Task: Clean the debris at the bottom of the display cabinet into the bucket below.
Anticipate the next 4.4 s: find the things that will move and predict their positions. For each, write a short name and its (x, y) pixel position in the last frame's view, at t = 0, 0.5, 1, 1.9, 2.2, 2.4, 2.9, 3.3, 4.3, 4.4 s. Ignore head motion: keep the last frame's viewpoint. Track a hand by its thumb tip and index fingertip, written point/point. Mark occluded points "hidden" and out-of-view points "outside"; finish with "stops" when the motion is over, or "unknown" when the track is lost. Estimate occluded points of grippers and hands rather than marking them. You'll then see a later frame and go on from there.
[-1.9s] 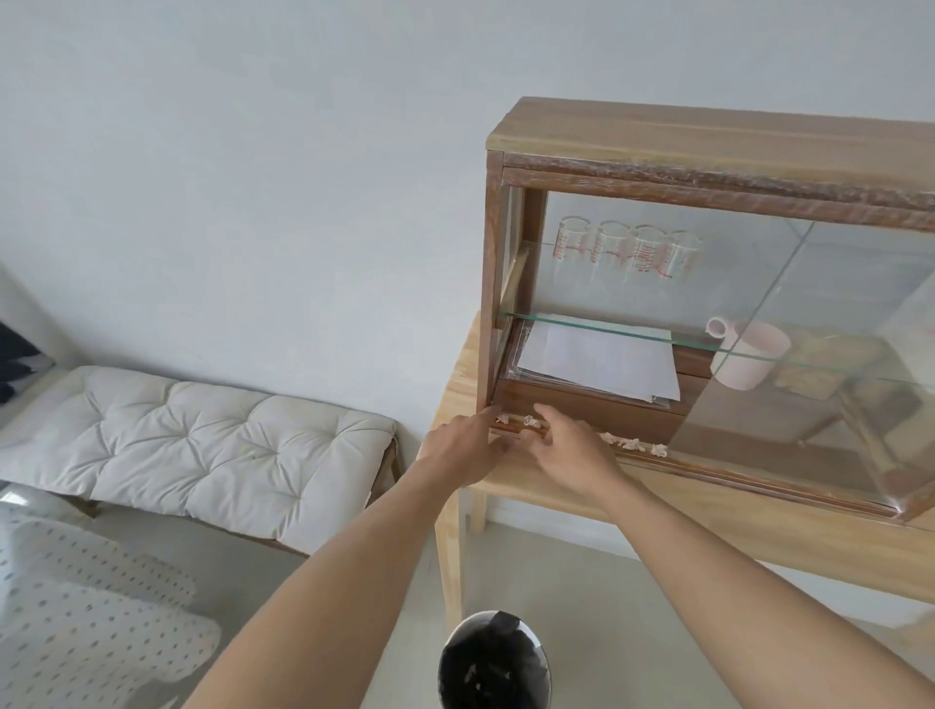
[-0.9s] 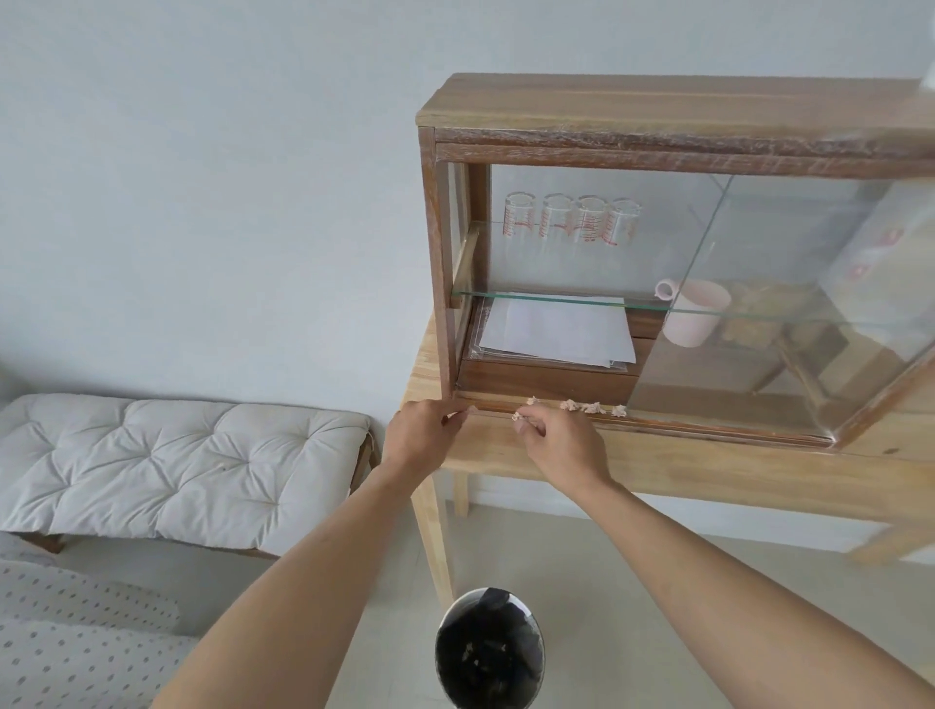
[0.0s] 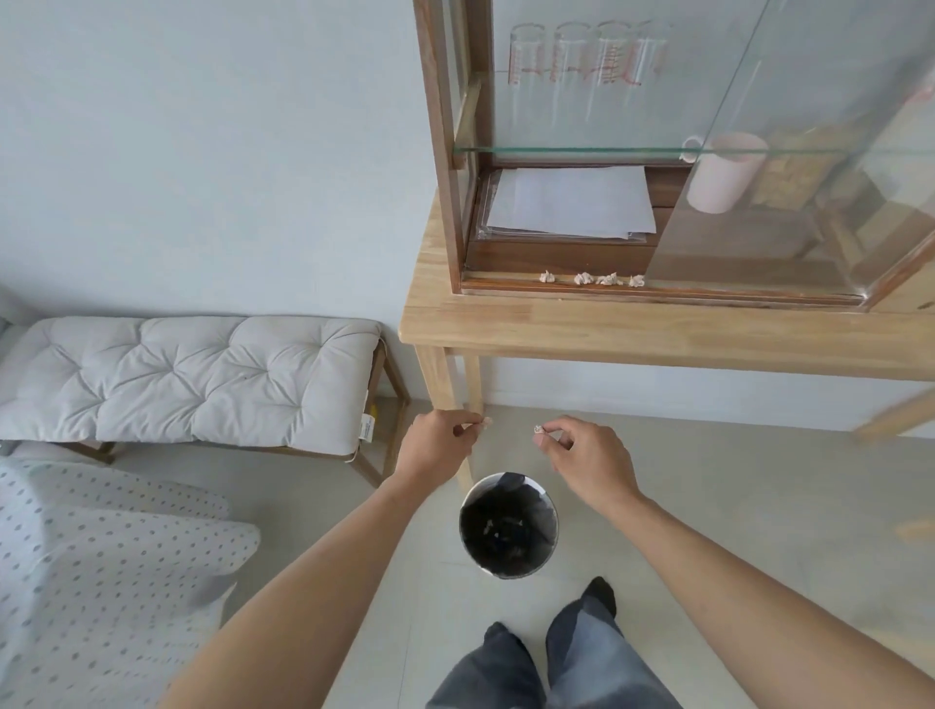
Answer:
small crumpled paper scrap: (484, 421) (493, 467) hidden hidden hidden hidden hidden hidden hidden hidden
small crumpled paper scrap: (539, 430) (538, 478) hidden hidden hidden hidden hidden hidden hidden hidden
small crumpled paper scrap: (546, 276) (546, 276) (546, 276) (546, 276) (546, 276) (546, 276) (544, 280) (539, 287) (496, 394) (494, 405)
small crumpled paper scrap: (583, 278) (583, 278) (583, 278) (583, 278) (583, 278) (583, 278) (580, 280) (577, 286) (550, 392) (551, 403)
left hand: (480, 421)/(483, 417) (487, 466)/(489, 461) (481, 452)/(478, 437) (521, 329)/(515, 312) (548, 300)/(540, 282) (558, 283)/(549, 261) (552, 278)/(550, 270) (542, 286)/(542, 285) (495, 387)/(493, 379) (493, 398)/(492, 390)
right hand: (539, 432)/(539, 432) (535, 478)/(541, 481) (550, 450)/(558, 439) (584, 325)/(591, 318) (590, 300)/(592, 292) (583, 281)/(588, 270) (578, 278)/(576, 274) (584, 285)/(578, 291) (555, 388)/(553, 395) (555, 401)/(553, 409)

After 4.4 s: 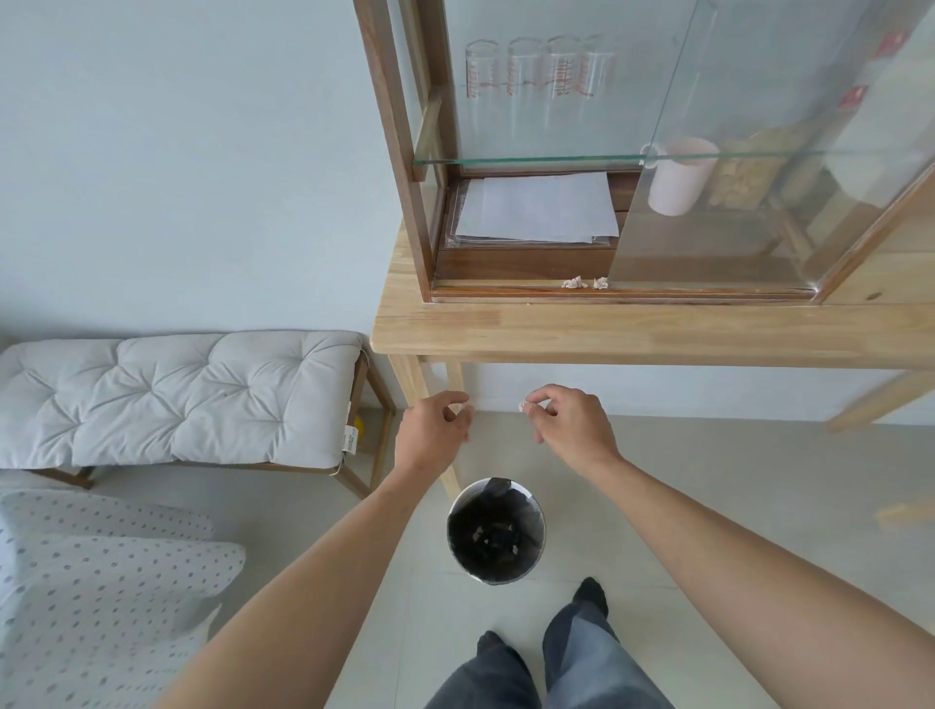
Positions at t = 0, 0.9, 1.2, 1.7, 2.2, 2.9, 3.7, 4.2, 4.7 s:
small crumpled paper scrap: (467, 411) (476, 462) (477, 505) hidden hidden hidden hidden hidden hidden
small crumpled paper scrap: (523, 406) (512, 473) (502, 519) hidden hidden hidden hidden hidden hidden
small crumpled paper scrap: (573, 282) (573, 282) (573, 282) (573, 282) (573, 282) (573, 282) (578, 286) (555, 306) (508, 358)
small crumpled paper scrap: (600, 282) (600, 282) (600, 282) (600, 282) (600, 282) (600, 282) (596, 284) (581, 298) (531, 351)
left hand: (467, 404)/(466, 396) (477, 459)/(473, 450) (477, 462)/(470, 450) (492, 420)/(483, 405) (511, 363)/(505, 352) (553, 294)/(546, 280) (568, 286)/(574, 286) (550, 305)/(554, 308) (500, 357)/(503, 360)
right hand: (527, 404)/(525, 411) (516, 469)/(513, 470) (529, 464)/(525, 458) (552, 430)/(549, 424) (584, 359)/(580, 352) (587, 287)/(589, 272) (608, 283)/(599, 284) (593, 295)/(582, 299) (542, 350)/(534, 353)

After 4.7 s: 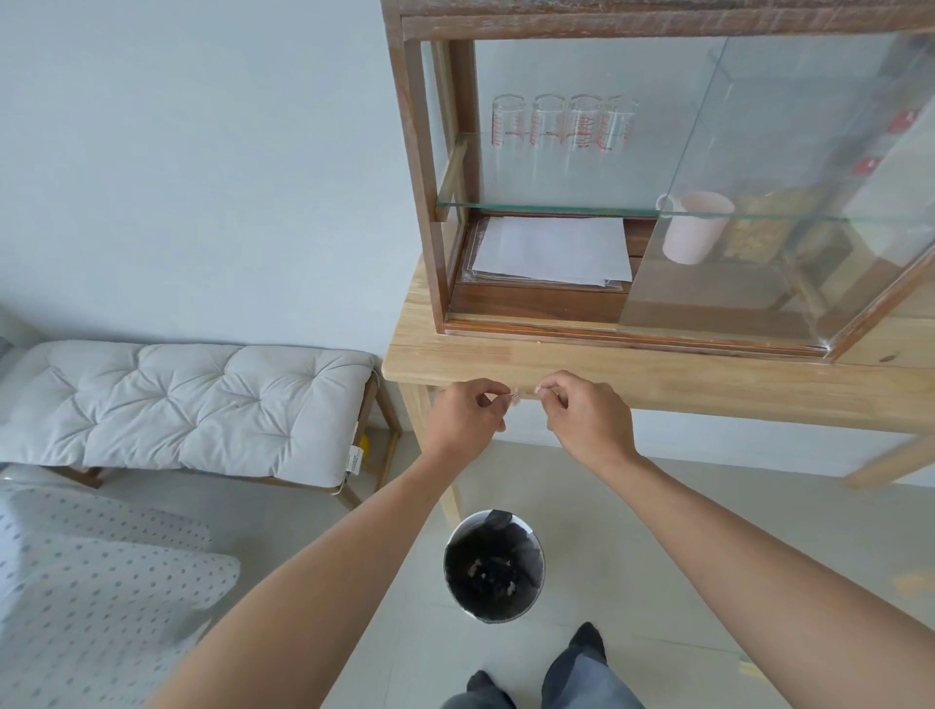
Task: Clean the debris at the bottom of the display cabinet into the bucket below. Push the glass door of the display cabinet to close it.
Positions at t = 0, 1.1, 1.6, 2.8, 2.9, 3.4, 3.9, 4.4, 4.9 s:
small crumpled paper scrap: (514, 395) (483, 523) hidden hidden hidden hidden hidden hidden hidden
small crumpled paper scrap: (538, 389) (499, 526) hidden hidden hidden hidden hidden hidden hidden
sliding glass door: (786, 199) (786, 199) (786, 199) (796, 207) (795, 208) (762, 209) (629, 199) (576, 198) (574, 204)
left hand: (506, 393)/(510, 396) (465, 494)/(467, 484) (465, 467)/(464, 458) (475, 316)/(416, 255) (480, 320)/(418, 255) (483, 327)/(420, 259) (476, 332)/(418, 261) (463, 338)/(418, 259) (449, 337)/(427, 263)
right hand: (548, 389)/(541, 391) (521, 491)/(516, 488) (535, 463)/(531, 458) (705, 293)/(745, 192) (710, 290)/(746, 188) (682, 282)/(709, 183) (556, 277)/(551, 177) (503, 276)/(490, 171) (494, 256)/(468, 167)

